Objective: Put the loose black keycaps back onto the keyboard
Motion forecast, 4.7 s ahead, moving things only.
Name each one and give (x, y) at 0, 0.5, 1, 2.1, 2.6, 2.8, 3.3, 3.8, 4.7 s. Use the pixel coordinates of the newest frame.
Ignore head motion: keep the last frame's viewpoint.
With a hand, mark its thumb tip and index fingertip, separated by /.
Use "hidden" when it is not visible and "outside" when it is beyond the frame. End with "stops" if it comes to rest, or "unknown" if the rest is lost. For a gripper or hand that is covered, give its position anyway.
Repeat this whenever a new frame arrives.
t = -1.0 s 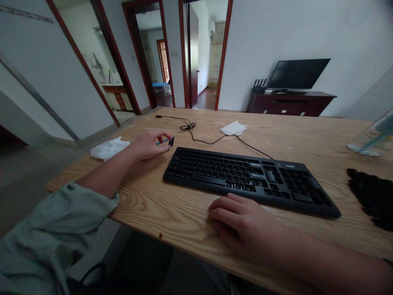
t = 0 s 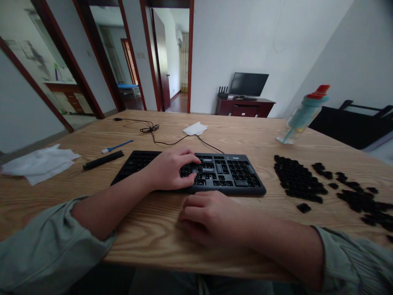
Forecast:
black keycap: (193, 168) (195, 170) (196, 171) (209, 163) (211, 159) (205, 163) (191, 142) (177, 138) (136, 126)
left hand: (193, 174)/(200, 165) (194, 176)/(195, 167) (196, 176)/(196, 168) (207, 170)/(208, 165) (203, 170)/(207, 154) (207, 174)/(210, 157) (194, 155)/(190, 138) (179, 146)/(180, 134) (146, 124)/(139, 122)
right hand: (187, 228)/(190, 228) (187, 231)/(190, 234) (188, 236)/(191, 236) (209, 160)/(208, 161) (211, 158)/(210, 158) (207, 162)/(206, 160) (227, 146)/(224, 147) (236, 147)/(234, 142) (242, 149)/(241, 145)

